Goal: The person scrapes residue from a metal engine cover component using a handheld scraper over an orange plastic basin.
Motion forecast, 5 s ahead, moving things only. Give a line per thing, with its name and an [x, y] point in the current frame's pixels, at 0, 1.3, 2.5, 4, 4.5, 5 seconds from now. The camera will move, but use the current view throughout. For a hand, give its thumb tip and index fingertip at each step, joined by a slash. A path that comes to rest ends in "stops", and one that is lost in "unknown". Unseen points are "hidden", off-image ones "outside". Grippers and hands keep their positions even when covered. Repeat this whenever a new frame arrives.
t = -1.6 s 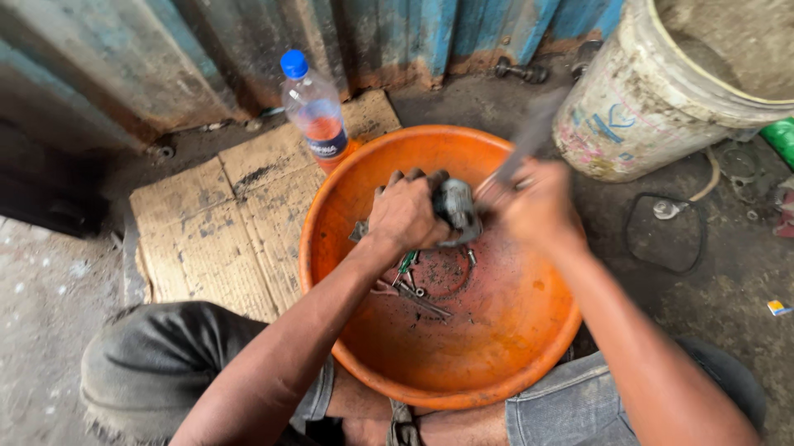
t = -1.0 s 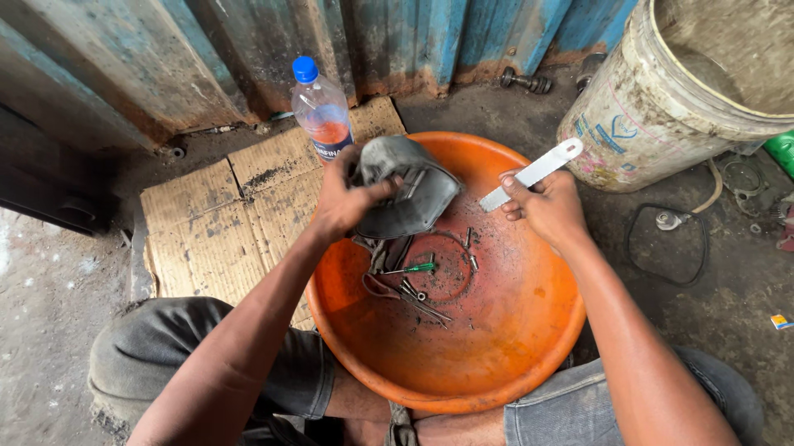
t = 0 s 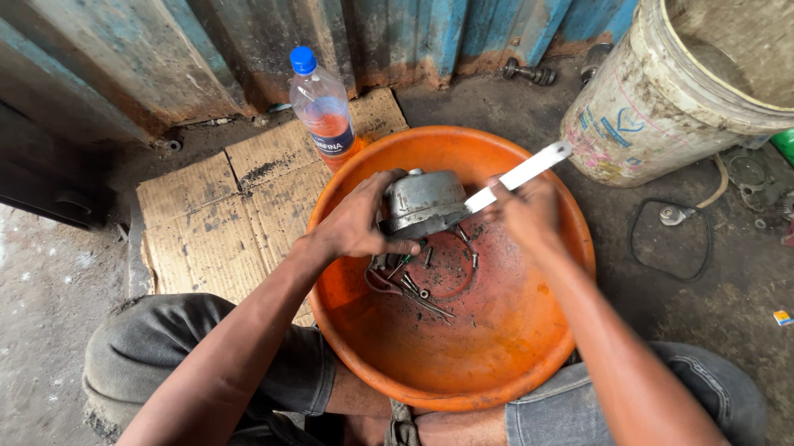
grey metal engine cover: [424, 204] [416, 259] [456, 218] [471, 229] stops
flat serrated metal scraper blade: [519, 176] [545, 167] [543, 168] [521, 173] [542, 161] [531, 163]
left hand: [415, 257]/[399, 169] [358, 213]/[403, 190] [464, 242]/[441, 180] [450, 234]/[451, 177] [447, 236]/[448, 176] [445, 241]/[447, 178]
right hand: [492, 187]/[488, 191] [517, 176]/[515, 183] [515, 173]/[511, 179] [493, 185]/[505, 199] [506, 177]/[511, 188] [503, 180]/[503, 180]

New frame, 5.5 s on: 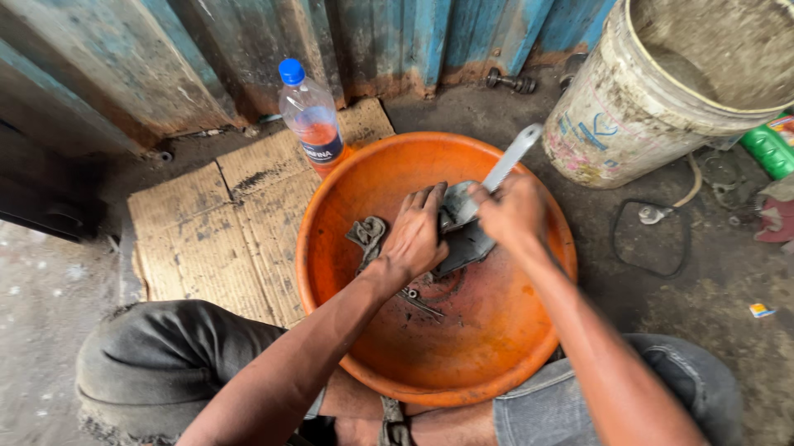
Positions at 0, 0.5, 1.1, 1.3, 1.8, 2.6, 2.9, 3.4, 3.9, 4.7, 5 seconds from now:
grey metal engine cover: [460, 229] [459, 229] [461, 226] [462, 225] [455, 231] [448, 234] [451, 230] [459, 222] [452, 222] [430, 278] [430, 277]
flat serrated metal scraper blade: [504, 168] [499, 168] [506, 165] [516, 166] [494, 176] [478, 166] [488, 166] [525, 150] [516, 157] [484, 177] [482, 177]
left hand: [435, 237]/[440, 178] [439, 241]/[442, 178] [435, 242]/[437, 181] [441, 241]/[442, 180] [436, 241]/[439, 178] [437, 240]/[433, 175] [435, 239]/[432, 173] [429, 211]/[429, 170] [433, 204]/[450, 164] [455, 247]/[457, 229] [458, 247]/[450, 232]
right hand: [475, 189]/[495, 204] [473, 188]/[494, 205] [475, 188]/[497, 206] [484, 186]/[499, 201] [462, 191]/[466, 202] [451, 192]/[470, 204] [460, 187]/[474, 199] [487, 170]/[492, 182] [488, 173]/[485, 166] [465, 196]/[467, 195] [465, 195]/[466, 194]

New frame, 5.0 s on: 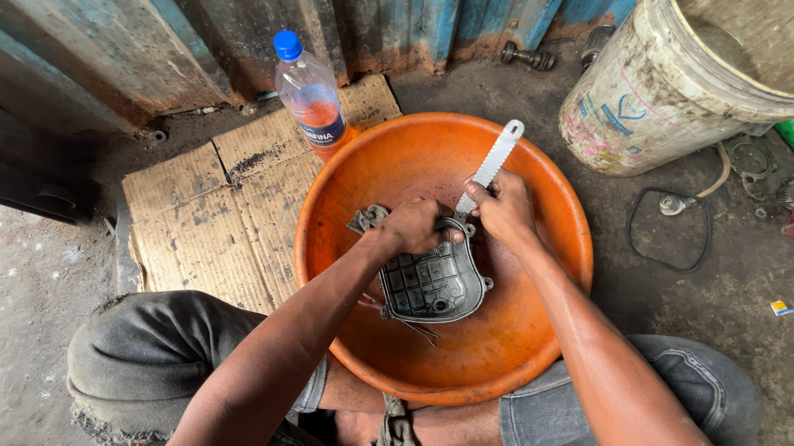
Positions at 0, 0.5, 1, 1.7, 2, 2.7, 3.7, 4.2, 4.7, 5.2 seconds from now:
flat serrated metal scraper blade: [490, 167] [477, 166] [465, 170] [480, 171] [456, 184] [482, 169] [462, 170] [477, 168] [465, 178] [466, 177]
left hand: [462, 242]/[454, 225] [442, 228]/[430, 227] [444, 233]/[429, 231] [441, 235]/[424, 239] [437, 241]/[424, 239] stops
right hand: [471, 186]/[472, 186] [459, 188]/[461, 182] [456, 197]/[457, 183] [469, 196]/[470, 195] [463, 211]/[459, 210] [461, 198]/[466, 196] [452, 198]/[460, 195] [455, 197]/[458, 199] [457, 203]/[457, 196] [458, 205]/[458, 199]

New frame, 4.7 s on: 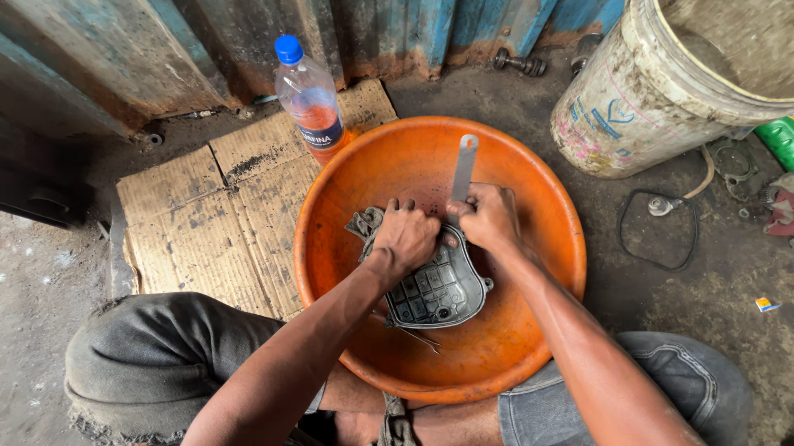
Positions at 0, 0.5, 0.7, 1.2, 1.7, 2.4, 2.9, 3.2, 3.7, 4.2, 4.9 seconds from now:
flat serrated metal scraper blade: [462, 178] [463, 177] [447, 185] [448, 185] [463, 179] [466, 204] [477, 198] [460, 205] [480, 188] [473, 179] [485, 171]
right hand: [453, 203]/[454, 196] [454, 205]/[455, 200] [450, 213]/[448, 206] [453, 210]/[451, 205] [456, 209]/[456, 200] [466, 211]/[461, 207] [471, 205]/[466, 203] [463, 210]/[456, 206] [468, 204]/[469, 198] [454, 206]/[457, 203] [461, 206]/[462, 202]

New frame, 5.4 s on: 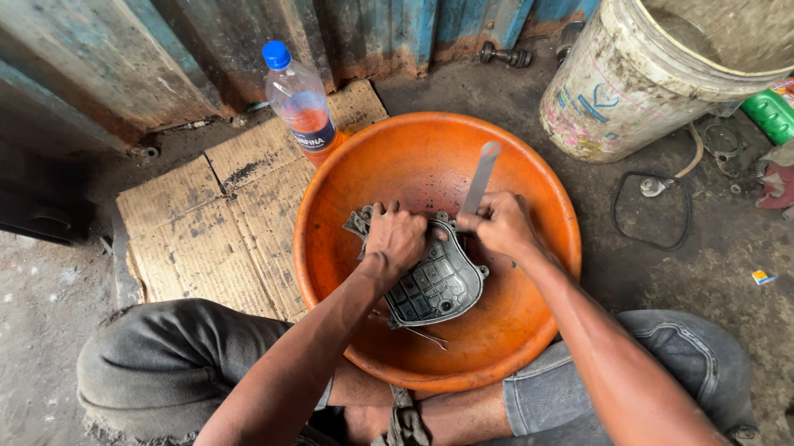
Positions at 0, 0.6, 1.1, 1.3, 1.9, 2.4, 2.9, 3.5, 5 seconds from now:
flat serrated metal scraper blade: [478, 183] [472, 181] [482, 179] [472, 188] [490, 185] [468, 215] [486, 206] [481, 209] [500, 178]
right hand: [458, 219]/[461, 216] [455, 219]/[458, 215] [457, 213]/[459, 211] [451, 223]/[454, 221] [459, 218]/[461, 216] [470, 233]/[463, 228] [462, 222]/[462, 217] [473, 258]/[473, 254] [476, 218]/[479, 212]

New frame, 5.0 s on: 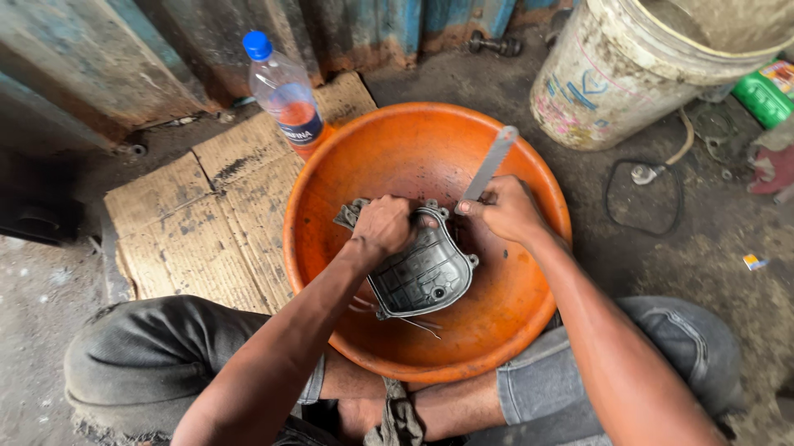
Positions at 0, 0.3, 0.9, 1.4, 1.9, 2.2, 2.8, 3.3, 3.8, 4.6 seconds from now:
grey metal engine cover: [421, 264] [411, 240] [398, 236] [408, 207] [405, 208] [407, 205] [406, 205] [410, 206] [399, 204] [414, 207]
flat serrated metal scraper blade: [486, 170] [502, 149] [461, 148] [450, 140] [442, 147] [448, 146] [461, 136] [466, 136] [427, 165] [438, 135]
left hand: [418, 220]/[407, 219] [417, 209]/[419, 195] [388, 221]/[380, 203] [392, 216]/[376, 196] [403, 229]/[379, 201] [400, 224]/[377, 198] [394, 230]/[368, 197] [407, 243]/[402, 175] [404, 231]/[402, 165] [417, 235]/[408, 169]
right hand: [464, 210]/[467, 205] [469, 167]/[465, 177] [427, 176]/[428, 179] [425, 166]/[422, 169] [414, 176]/[417, 182] [422, 173]/[422, 178] [431, 166]/[430, 174] [434, 162]/[434, 164] [403, 193]/[409, 190] [415, 167]/[412, 170]

